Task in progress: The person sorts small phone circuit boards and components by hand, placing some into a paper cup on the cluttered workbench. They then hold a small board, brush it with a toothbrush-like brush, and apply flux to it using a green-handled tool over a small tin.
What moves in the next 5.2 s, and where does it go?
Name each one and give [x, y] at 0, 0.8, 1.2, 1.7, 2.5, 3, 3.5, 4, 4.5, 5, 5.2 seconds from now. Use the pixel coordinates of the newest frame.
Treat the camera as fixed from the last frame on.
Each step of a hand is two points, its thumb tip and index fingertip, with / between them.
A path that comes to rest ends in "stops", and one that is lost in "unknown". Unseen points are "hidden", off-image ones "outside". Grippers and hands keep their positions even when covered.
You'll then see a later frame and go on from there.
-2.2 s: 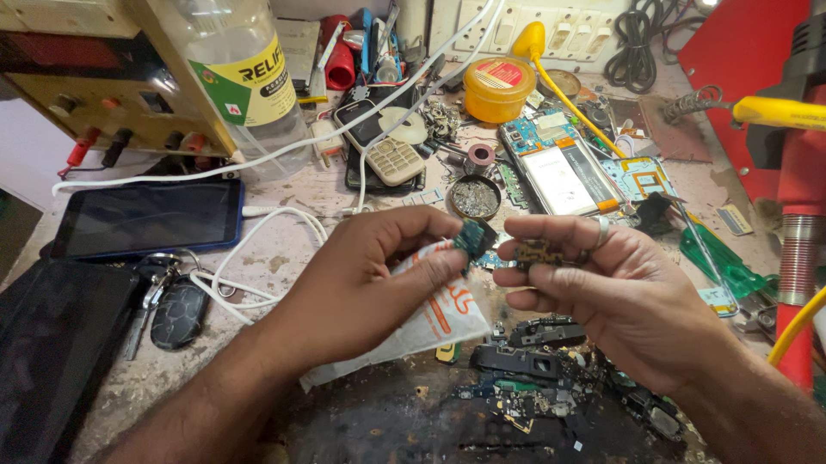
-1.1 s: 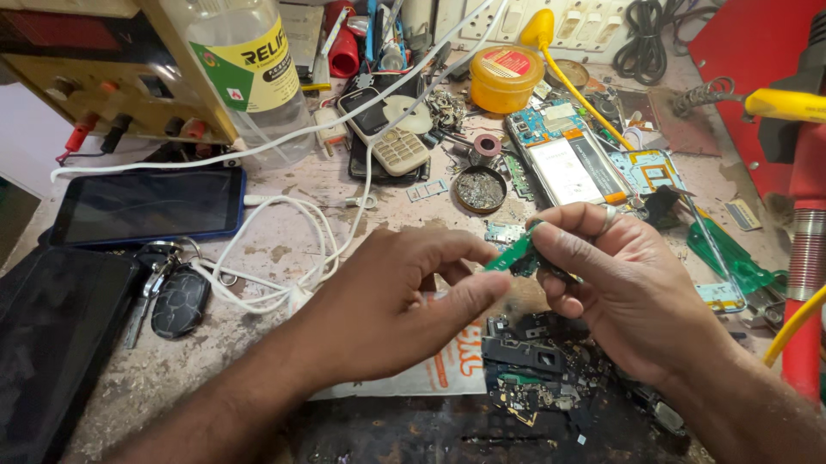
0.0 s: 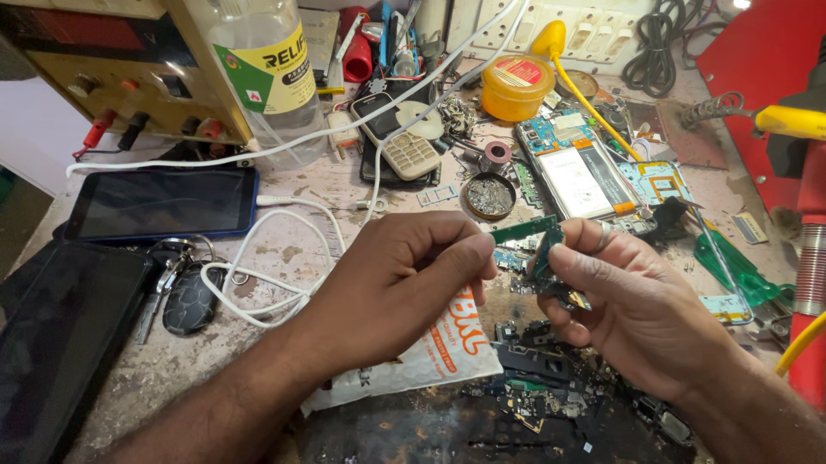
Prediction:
white paper pouch with orange print: [413, 348] [418, 355] [416, 366] [416, 368] [421, 379] [456, 367] [460, 356] [546, 288] [546, 279] [502, 263] [469, 246]
narrow green circuit strip: [523, 231] [524, 214] [528, 236] [532, 241] [548, 277] [555, 351] stops
small teal circuit board: [545, 254] [518, 296] [513, 299] [501, 300] [537, 375] stops
left hand: [482, 250]/[480, 285] [489, 249]/[510, 260] [494, 260]/[503, 276] [496, 268]/[508, 281] [507, 283]/[504, 301] [520, 252]/[497, 200] [515, 278]/[490, 162] [481, 302]/[494, 148] [515, 300]/[567, 211] [462, 276]/[467, 207] [451, 282]/[444, 219]
right hand: [573, 256]/[561, 255] [535, 300]/[535, 288] [530, 298]/[541, 281] [537, 310]/[528, 280] [593, 286]/[578, 246] [568, 303]/[557, 282] [524, 363]/[512, 350] [606, 292]/[586, 263] [544, 311]/[539, 287] [559, 289]/[529, 269] [581, 269]/[564, 259]

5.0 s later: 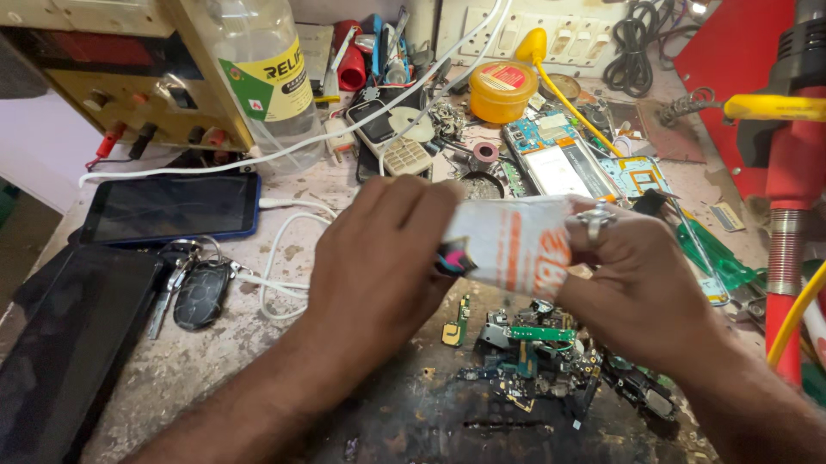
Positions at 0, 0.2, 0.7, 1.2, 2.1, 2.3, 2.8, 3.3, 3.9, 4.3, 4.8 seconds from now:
white paper pouch with orange print: [484, 245] [454, 231] [411, 276] [362, 276] [362, 276] [362, 276] [362, 276] [362, 276] [488, 287] [520, 187] [432, 166]
black plastic phone part: hidden [568, 229] [556, 234] [528, 242] [567, 228] [560, 302] hidden hidden hidden hidden hidden
small dark circuit board: hidden hidden [519, 250] [499, 256] [508, 256] [510, 256] [518, 273] [553, 333] hidden hidden hidden
left hand: [450, 261]/[452, 197] [440, 268]/[432, 209] [440, 303]/[424, 216] [462, 241]/[492, 212] [488, 278]/[475, 238] [489, 278]/[486, 224] [499, 295]/[500, 267] [410, 353]/[439, 212] [453, 320]/[493, 208] [434, 163]/[461, 131] [497, 237]/[421, 110]
right hand: [541, 271]/[513, 254] [562, 254]/[547, 246] [569, 257]/[550, 271] [550, 260]/[530, 277] [600, 243]/[569, 233] [588, 309]/[572, 293] [546, 301]/[554, 270] [588, 338]/[582, 308] [504, 319]/[481, 300] [590, 238]/[543, 194] [541, 223]/[498, 204]

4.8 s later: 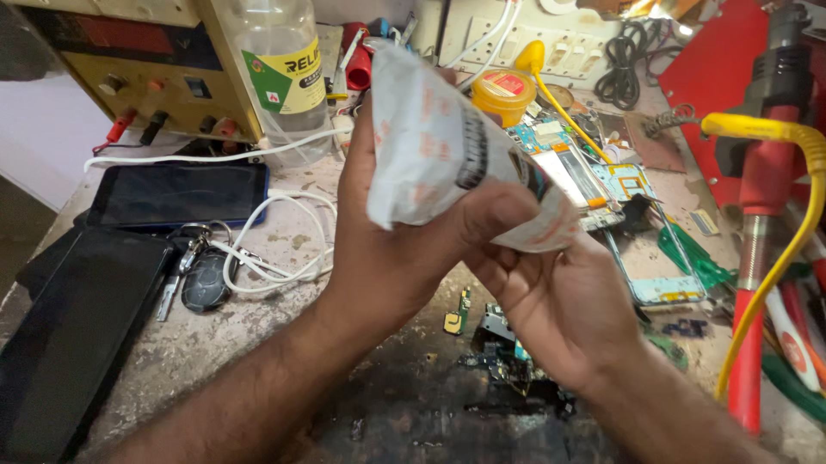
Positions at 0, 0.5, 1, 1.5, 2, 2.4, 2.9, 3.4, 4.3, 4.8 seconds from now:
white paper pouch with orange print: [458, 155] [456, 172] [433, 184] [402, 171] [367, 191] [402, 240] [398, 258] stops
handful of small boards and batteries: hidden [518, 299] [528, 294] [503, 294] [521, 290] [564, 279] [545, 267] [545, 290] stops
small red block component: hidden [525, 302] [536, 318] [514, 318] [532, 326] [573, 316] [570, 308] [578, 326] [593, 326] [592, 326]
left hand: [526, 212]/[448, 105] [496, 183]/[463, 119] [410, 171]/[402, 113] [362, 145]/[377, 104] [280, 119]/[371, 136] [386, 172]/[390, 156] [459, 248]/[504, 216] [459, 284]/[489, 251] [505, 306]/[494, 254] [502, 305]/[493, 255]
right hand: [545, 216]/[505, 198] [568, 238]/[519, 208] [568, 246]/[524, 229] [515, 256]/[496, 237] [549, 255]/[520, 240] [622, 241]/[563, 229] [655, 236]/[562, 216] [623, 261]/[570, 229] [631, 263]/[593, 236] [633, 261]/[590, 234]

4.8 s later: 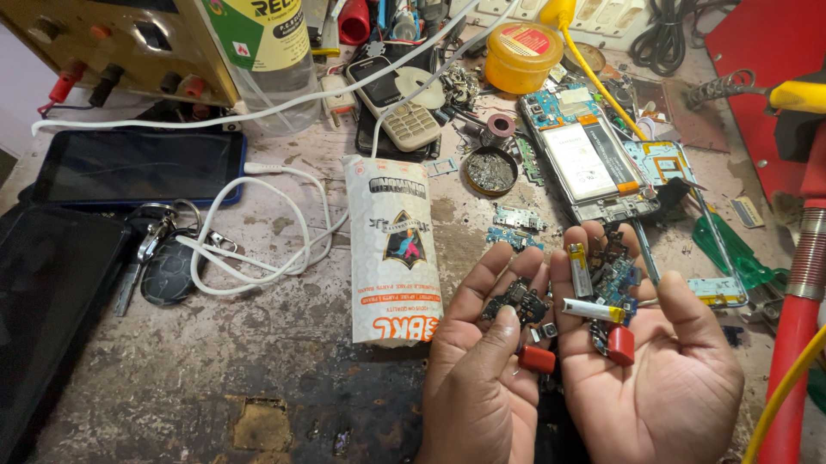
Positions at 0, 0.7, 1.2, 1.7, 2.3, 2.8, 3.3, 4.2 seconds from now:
handful of small boards and batteries: [568, 303] [596, 300] [595, 301] [570, 305] [562, 307] stops
small red block component: [621, 344] [646, 348] [645, 348] [614, 350] [609, 352] [613, 349] [612, 350] [606, 350]
left hand: [513, 314]/[505, 251] [504, 312]/[498, 260] [505, 313]/[498, 263] [498, 310]/[509, 260] [490, 298]/[509, 257] [485, 298]/[508, 256] [498, 295]/[516, 260] [513, 318]/[520, 262]
right hand: [681, 272]/[625, 231] [710, 280]/[664, 237] [705, 278]/[657, 235] [662, 279]/[609, 227] [603, 293]/[599, 230] [629, 306]/[601, 221] [677, 288]/[600, 224] [629, 292]/[608, 222]

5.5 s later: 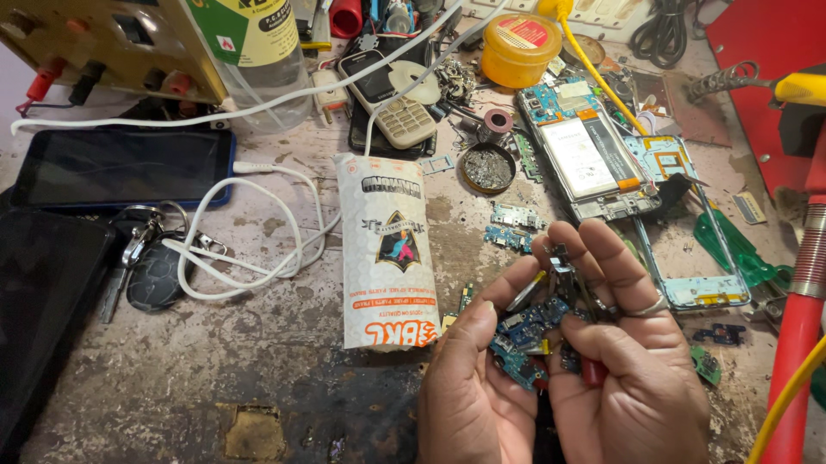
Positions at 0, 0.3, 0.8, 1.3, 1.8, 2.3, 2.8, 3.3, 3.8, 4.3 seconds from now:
white paper pouch with orange print: [388, 250] [388, 250] [388, 250] [388, 250] [388, 250] [388, 250] [388, 250] [388, 250] [486, 251] [511, 232]
handful of small boards and batteries: [539, 322] [539, 323] [550, 322] [544, 332] [544, 339] [526, 352] [604, 362] [689, 372] [750, 341] [699, 141]
small red block component: [592, 370] [615, 363] [623, 365] [616, 371] [596, 385] [514, 359] [584, 376] [669, 397] [715, 376] [682, 219]
left hand: [478, 308]/[523, 268] [471, 304]/[511, 268] [467, 300]/[513, 265] [468, 300]/[515, 265] [469, 297]/[518, 267] [469, 301]/[520, 285] [818, 434]/[681, 295] [324, 343]/[511, 251] [469, 351]/[563, 214] [541, 365]/[534, 170]
right hand: [577, 330]/[588, 230] [661, 314]/[620, 226] [741, 289]/[654, 217] [743, 284]/[662, 220] [749, 297]/[673, 233] [696, 326]/[631, 260] [720, 314]/[656, 272] [723, 305]/[698, 297] [808, 277]/[764, 272] outside/[742, 32]

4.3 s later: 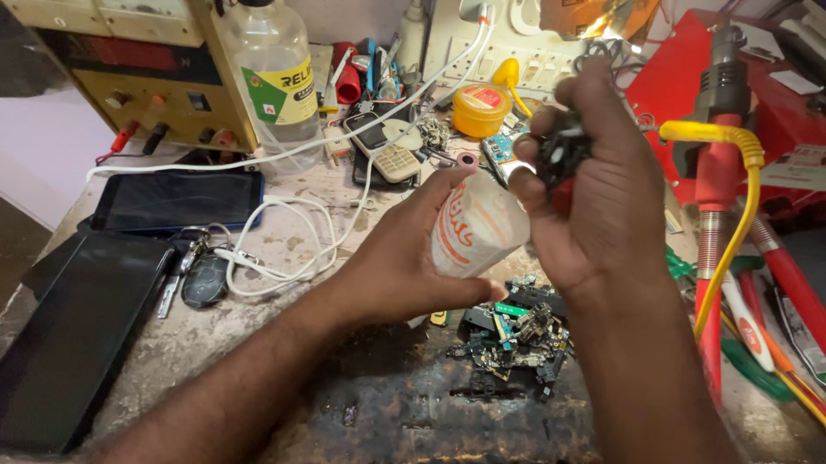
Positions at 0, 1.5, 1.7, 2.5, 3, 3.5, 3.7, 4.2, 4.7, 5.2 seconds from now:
white paper pouch with orange print: [475, 227] [453, 221] [453, 216] [423, 196] [434, 205] [430, 201] [433, 200] [448, 211] stops
handful of small boards and batteries: [561, 152] [437, 187] [432, 193] hidden hidden hidden hidden hidden hidden hidden
small red block component: [563, 197] [395, 367] [395, 367] [394, 366] [418, 207] hidden hidden hidden hidden hidden
pile of scrap phone boards: [520, 335] [520, 335] [520, 335] [520, 335] [520, 335] [520, 335] [520, 335] [520, 335] [498, 342] [528, 310]
left hand: [494, 298]/[482, 179] [476, 261]/[439, 167] [472, 253]/[429, 156] [456, 232]/[395, 148] [462, 251]/[412, 151] [456, 249]/[404, 140] [462, 248]/[409, 140] [472, 268]/[424, 147] [478, 266]/[430, 151] [479, 266]/[431, 149]
right hand: [602, 68]/[571, 97] [454, 48]/[431, 98] [422, 102]/[396, 118] [398, 388]/[401, 356] [485, 163]/[491, 140] [443, 320]/[446, 292] [529, 224]/[529, 217] [528, 263]/[543, 190] [468, 388]/[464, 304] [501, 315]/[481, 279]

